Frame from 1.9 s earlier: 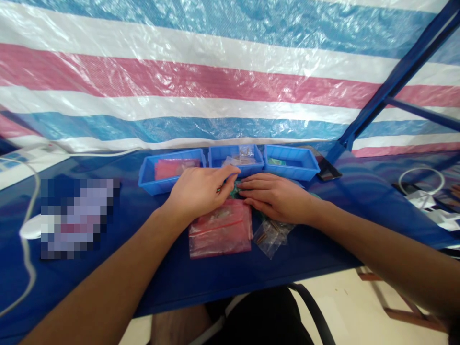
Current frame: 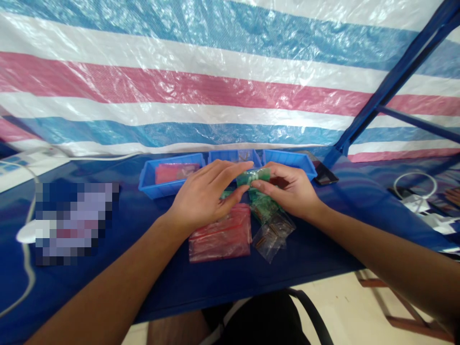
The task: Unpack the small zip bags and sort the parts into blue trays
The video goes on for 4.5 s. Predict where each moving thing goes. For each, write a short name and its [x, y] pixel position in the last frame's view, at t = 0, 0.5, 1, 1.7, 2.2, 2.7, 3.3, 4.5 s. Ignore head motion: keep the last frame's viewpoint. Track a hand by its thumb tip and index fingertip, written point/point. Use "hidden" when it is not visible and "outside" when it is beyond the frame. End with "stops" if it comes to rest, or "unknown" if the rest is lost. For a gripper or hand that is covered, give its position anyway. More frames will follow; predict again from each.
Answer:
small green zip bag: [252, 176] [251, 178] [276, 148] [277, 167] [277, 167] [277, 167] hidden hidden
pink zip bag with parts: [220, 236] [220, 236] [220, 236] [220, 236] [212, 235] [216, 225] [252, 178] [246, 170]
left hand: [245, 192]/[254, 168] [237, 186]/[249, 178] [235, 181]/[242, 167] [233, 180]/[237, 174] [231, 179]/[236, 173] [232, 177]/[235, 171] [242, 179]/[237, 160] [236, 175]/[222, 147]
right hand: [254, 187]/[255, 184] [259, 189]/[253, 160] [283, 152]/[286, 156] [249, 263]/[238, 231] [242, 248]/[238, 238] [246, 228]/[245, 227] [267, 163]/[269, 178] [276, 167]/[272, 155]

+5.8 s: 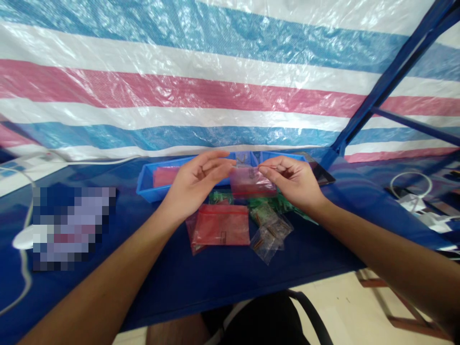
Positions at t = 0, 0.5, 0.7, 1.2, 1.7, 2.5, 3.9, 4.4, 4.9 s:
pink zip bag with parts: [252, 181] [251, 180] [253, 176] [253, 182] [253, 177] [247, 177] [251, 172] [173, 160] [179, 171]
left hand: [230, 168]/[229, 156] [236, 176]/[231, 159] [241, 184]/[234, 161] [241, 180]/[236, 162] [251, 190]/[250, 173] [245, 184]/[240, 166] [242, 182]/[238, 169] [167, 149]/[152, 126] [173, 167]/[165, 146]
right hand: [261, 171]/[261, 171] [259, 176]/[263, 170] [262, 171]/[265, 168] [256, 186]/[256, 174] [258, 182]/[259, 174] [258, 181]/[258, 172] [259, 177]/[260, 177] [256, 178]/[255, 180] [256, 182]/[255, 184]

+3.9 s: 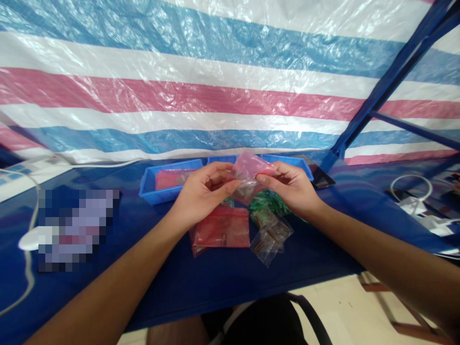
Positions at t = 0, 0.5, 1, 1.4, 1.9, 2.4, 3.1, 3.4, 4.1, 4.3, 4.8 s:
pink zip bag with parts: [251, 176] [175, 164] [180, 174] [185, 175] [186, 175] [169, 178] stops
small clear zip bag: hidden [190, 204] [190, 204] [190, 204] [190, 204] [190, 204] [190, 202] [188, 202] [242, 194] [243, 196] [241, 191]
left hand: [242, 185]/[239, 172] [169, 153]/[156, 131] [175, 170]/[167, 150] [176, 172]/[173, 174] [180, 176]/[171, 179] [197, 164]/[189, 177] [191, 209]/[189, 216] [185, 210]/[184, 219] [242, 198]/[247, 196] [244, 201]/[247, 198] [234, 203]/[240, 189]
right hand: [258, 181]/[260, 180] [256, 181]/[255, 183] [255, 185]/[255, 187] [254, 188]/[254, 191] [246, 235]/[236, 216] [242, 252]/[230, 233] [243, 245]/[234, 233] [242, 246]/[234, 233] [244, 203]/[240, 192] [246, 203]/[241, 191] [245, 199]/[241, 189]

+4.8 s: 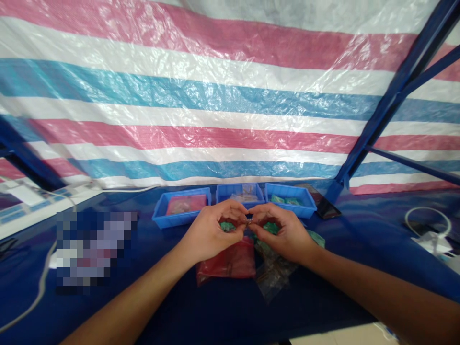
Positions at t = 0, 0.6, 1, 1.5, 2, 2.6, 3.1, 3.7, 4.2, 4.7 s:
small clear zip bag: [248, 218] [248, 202] [245, 198] [245, 198] [245, 198] hidden hidden hidden hidden hidden
small clear zip bag: hidden hidden hidden hidden [265, 210] [254, 208] [253, 213] [255, 215] [251, 212] [250, 201]
left hand: [241, 230]/[247, 217] [238, 214]/[243, 203] [233, 212]/[240, 210] [233, 215]/[237, 213] [241, 219]/[246, 218] [240, 224]/[256, 217] [251, 220]/[255, 219] [248, 223]/[258, 213] [248, 219]/[253, 200] [242, 208]/[241, 199]
right hand: [251, 227]/[248, 216] [260, 208]/[255, 208] [260, 207]/[253, 201] [270, 220]/[270, 218] [271, 212]/[268, 214] [268, 213]/[254, 200] [265, 222]/[258, 221] [260, 218]/[263, 209] [259, 217]/[256, 213] [265, 204]/[266, 199]

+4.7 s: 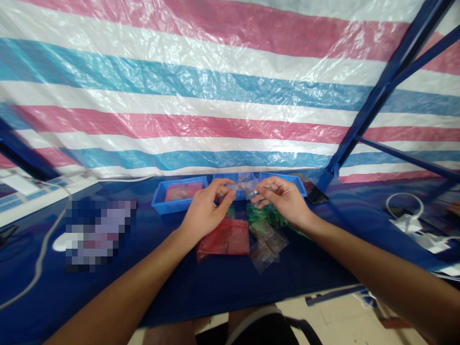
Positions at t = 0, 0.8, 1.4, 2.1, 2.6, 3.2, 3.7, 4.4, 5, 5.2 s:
pink zip bag with parts: [225, 238] [228, 221] [235, 202] [240, 201] [240, 202] [237, 203] [230, 192] [248, 201] [252, 196] [251, 190]
left hand: [237, 195]/[236, 186] [242, 207]/[242, 208] [242, 201]/[238, 186] [243, 201]/[238, 200] [242, 200]/[245, 197] [238, 196]/[245, 195] [231, 185]/[239, 181] [241, 195]/[245, 191] [239, 194]/[237, 185] [251, 211]/[251, 199]
right hand: [258, 190]/[259, 186] [253, 196]/[248, 193] [251, 206]/[250, 197] [254, 198]/[253, 196] [254, 199]/[252, 194] [253, 203]/[250, 195] [252, 214]/[253, 179] [259, 195]/[257, 187] [257, 194]/[261, 195] [255, 202]/[257, 199]

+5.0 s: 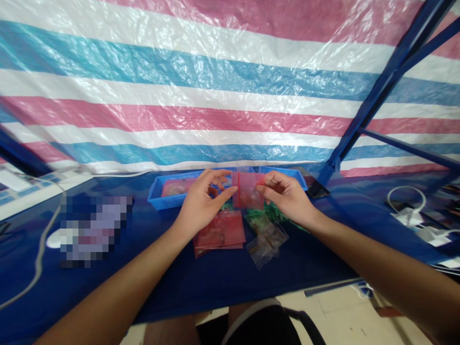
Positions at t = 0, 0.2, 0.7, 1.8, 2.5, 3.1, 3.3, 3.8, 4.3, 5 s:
pink zip bag with parts: [250, 190] [249, 184] [240, 189] [198, 161] [248, 192] [242, 180] [226, 175] [187, 168] [185, 181] [189, 184]
left hand: [237, 189]/[235, 179] [249, 206]/[249, 193] [237, 189]/[239, 187] [197, 162]/[182, 146] [236, 188]/[230, 173] [231, 181]/[239, 175] [229, 183]/[224, 168] [183, 166]/[172, 140] [184, 181]/[183, 168] [189, 179]/[182, 186]
right hand: [256, 188]/[260, 190] [253, 196]/[255, 193] [256, 189]/[261, 166] [257, 186]/[257, 174] [259, 183]/[257, 178] [256, 189]/[251, 181] [254, 193]/[247, 191] [254, 190]/[252, 191] [253, 191]/[251, 191] [245, 230]/[235, 220]

